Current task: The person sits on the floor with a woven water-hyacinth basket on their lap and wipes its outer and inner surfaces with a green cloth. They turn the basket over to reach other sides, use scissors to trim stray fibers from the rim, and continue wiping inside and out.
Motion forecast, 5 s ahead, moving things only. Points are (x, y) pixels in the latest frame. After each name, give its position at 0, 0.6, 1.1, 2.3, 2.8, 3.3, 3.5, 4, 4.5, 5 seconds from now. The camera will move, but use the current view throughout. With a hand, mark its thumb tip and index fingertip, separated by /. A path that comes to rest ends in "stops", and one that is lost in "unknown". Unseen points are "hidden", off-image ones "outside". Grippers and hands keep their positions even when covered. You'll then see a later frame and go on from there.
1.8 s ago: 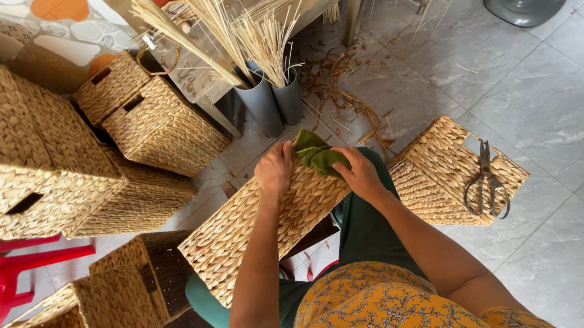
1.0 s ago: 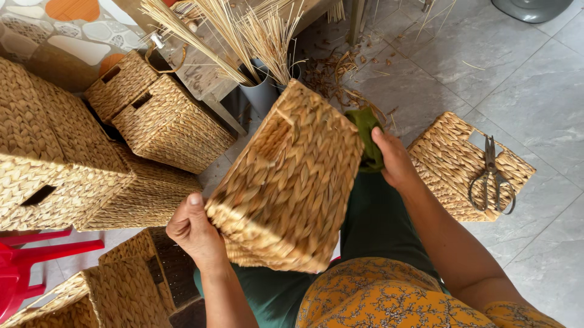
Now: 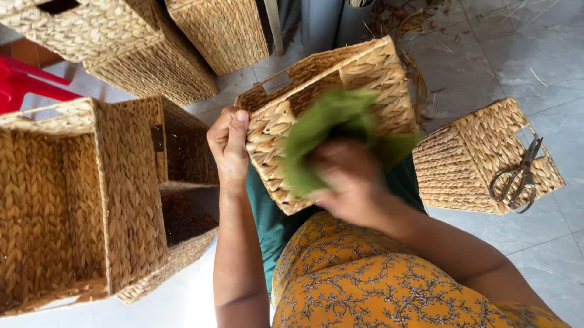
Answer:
woven water-hyacinth basket: (324, 118) (333, 140) (336, 144) (330, 145) (341, 142) (337, 141) (334, 145) (349, 129) (337, 138) (344, 135)
green cloth: (333, 132) (380, 113) (296, 191) (378, 134) (309, 196) (397, 123) (380, 131) (331, 176) (378, 137) (358, 159)
left hand: (240, 112)/(245, 131) (256, 127)/(258, 143) (245, 143)/(249, 164) (259, 138)/(261, 152) (253, 139)/(259, 154) (264, 136)/(271, 143) (258, 136)/(267, 144) (258, 132)/(268, 147) (258, 129)/(270, 139) (263, 133)/(274, 136)
right hand: (313, 191)/(313, 165) (384, 139)/(385, 115) (294, 234)/(275, 221) (378, 162)/(371, 143) (316, 233)/(292, 222) (385, 153)/(394, 130) (372, 164)/(377, 143) (321, 212)/(318, 195) (358, 168)/(357, 147) (346, 189)/(349, 170)

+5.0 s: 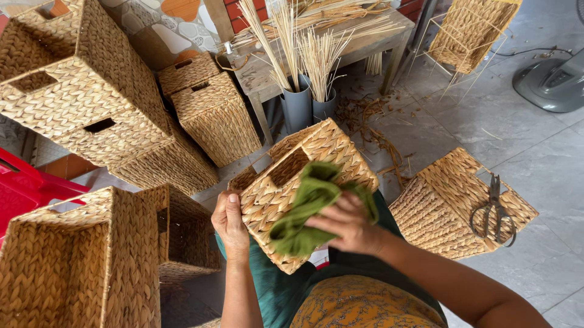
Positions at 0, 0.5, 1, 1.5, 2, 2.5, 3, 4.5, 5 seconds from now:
woven water-hyacinth basket: (301, 191) (299, 192) (299, 193) (301, 190) (303, 192) (304, 188) (286, 199) (286, 181) (290, 182)
green cloth: (315, 210) (316, 206) (337, 184) (308, 214) (350, 175) (364, 159) (361, 174) (344, 145) (265, 169)
left hand: (231, 195)/(243, 198) (226, 196)/(240, 196) (233, 192)/(246, 193) (225, 193)/(240, 196) (237, 191)/(247, 191) (277, 158)/(273, 152) (238, 191)/(235, 190) (216, 170)/(218, 165) (216, 170)/(217, 166)
right hand: (311, 240)/(306, 219) (307, 249)/(296, 222) (332, 208)/(325, 193) (293, 258)/(287, 234) (340, 202)/(340, 181) (371, 167)/(367, 154) (371, 167)/(361, 163) (345, 146)/(343, 143) (272, 192)/(265, 177)

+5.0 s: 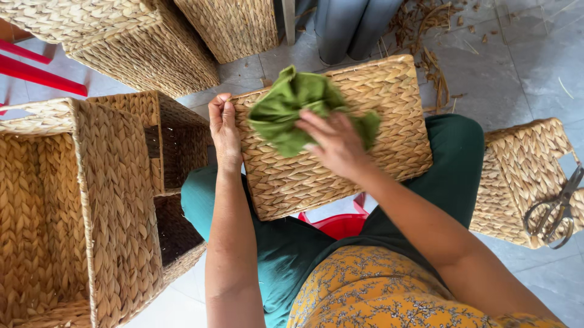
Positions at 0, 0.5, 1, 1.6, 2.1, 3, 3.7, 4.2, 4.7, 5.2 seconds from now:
green cloth: (299, 111) (353, 97) (322, 107) (278, 172) (376, 135) (371, 116) (283, 129) (368, 91) (294, 110) (353, 89)
left hand: (229, 99)/(229, 92) (226, 100)/(228, 92) (228, 99)/(231, 90) (226, 101)/(228, 92) (226, 100)/(228, 92) (229, 96)/(230, 86) stops
right hand: (303, 145)/(297, 123) (323, 133)/(324, 111) (324, 131)/(322, 112) (287, 222)/(264, 202) (382, 165)/(383, 137) (386, 129)/(387, 107) (294, 147)/(285, 125) (340, 112)/(350, 87) (313, 134)/(303, 115) (318, 112)/(323, 91)

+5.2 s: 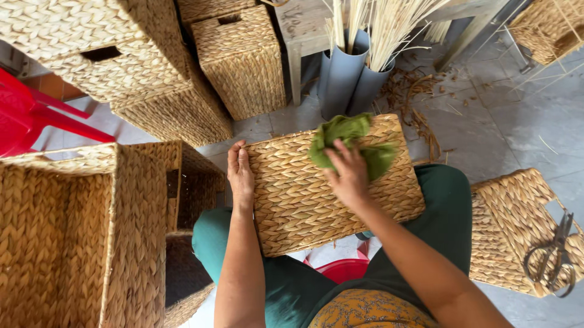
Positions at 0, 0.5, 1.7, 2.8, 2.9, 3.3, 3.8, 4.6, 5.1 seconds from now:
green cloth: (349, 144) (303, 148) (364, 138) (381, 127) (374, 140) (280, 183) (374, 148) (373, 190) (284, 219)
right hand: (319, 163)/(324, 145) (321, 160)/(314, 151) (374, 154)/(374, 139) (377, 144)/(380, 131) (347, 157)/(350, 145) (283, 228)/(274, 210) (375, 177)/(380, 162) (388, 214)/(385, 198) (291, 266)/(278, 252)

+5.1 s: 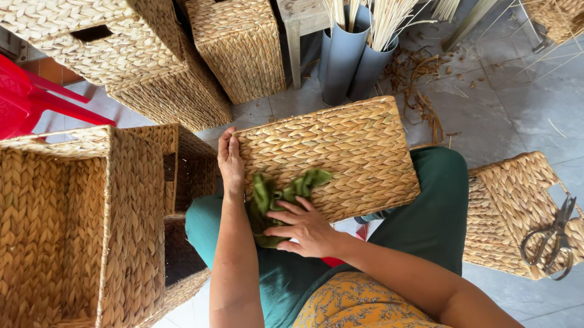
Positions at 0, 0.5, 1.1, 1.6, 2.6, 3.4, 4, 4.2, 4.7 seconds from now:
woven water-hyacinth basket: (324, 166) (323, 167) (323, 165) (324, 166) (329, 174) (361, 206) (325, 183) (339, 190) (354, 187)
green cloth: (278, 202) (373, 159) (278, 168) (375, 113) (432, 130) (473, 128) (447, 153) (472, 157) (316, 250)
left hand: (233, 133)/(235, 124) (235, 133)/(237, 124) (232, 133)/(235, 124) (224, 135)/(227, 127) (232, 175)/(244, 165) (227, 225)/(244, 219) (238, 232)/(217, 212) (263, 253)/(226, 227) (277, 248)/(243, 221)
right hand: (284, 248)/(272, 234) (378, 181)/(381, 163) (275, 211)/(267, 191) (385, 131)/(391, 115) (433, 123)/(417, 122) (466, 132)/(445, 123) (458, 151)/(438, 141) (505, 159)/(484, 140) (322, 263)/(317, 250)

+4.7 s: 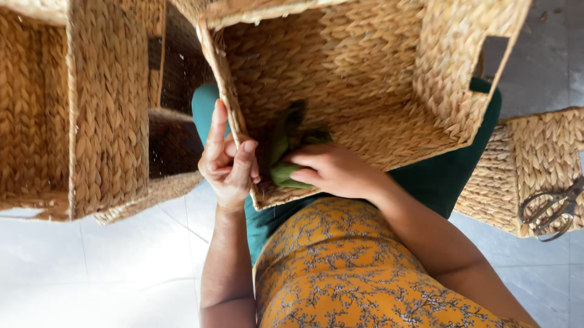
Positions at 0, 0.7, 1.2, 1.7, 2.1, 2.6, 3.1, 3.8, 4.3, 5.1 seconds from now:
woven water-hyacinth basket: (351, 91) (342, 117) (343, 120) (341, 125) (342, 123) (335, 126) (332, 125) (339, 108) (348, 99) (347, 97)
green cloth: (290, 150) (379, 124) (379, 124) (379, 124) (379, 124) (379, 124) (357, 127) (373, 127) (300, 156) (338, 140)
left hand: (251, 145)/(217, 109) (256, 139)/(224, 107) (257, 137)/(224, 105) (249, 140)/(215, 109) (249, 142)/(214, 111) (248, 155)/(212, 126) (246, 162)/(210, 131) (256, 165)/(219, 137) (258, 158)/(228, 129) (256, 152)/(228, 122)
right hand: (300, 173)/(298, 161) (326, 174)/(322, 152) (320, 148)/(325, 150) (379, 157)/(374, 147) (329, 176)/(325, 166) (411, 134)/(406, 129) (366, 138)/(363, 128) (383, 138)/(386, 135) (275, 196)/(275, 186) (305, 158)/(306, 152)

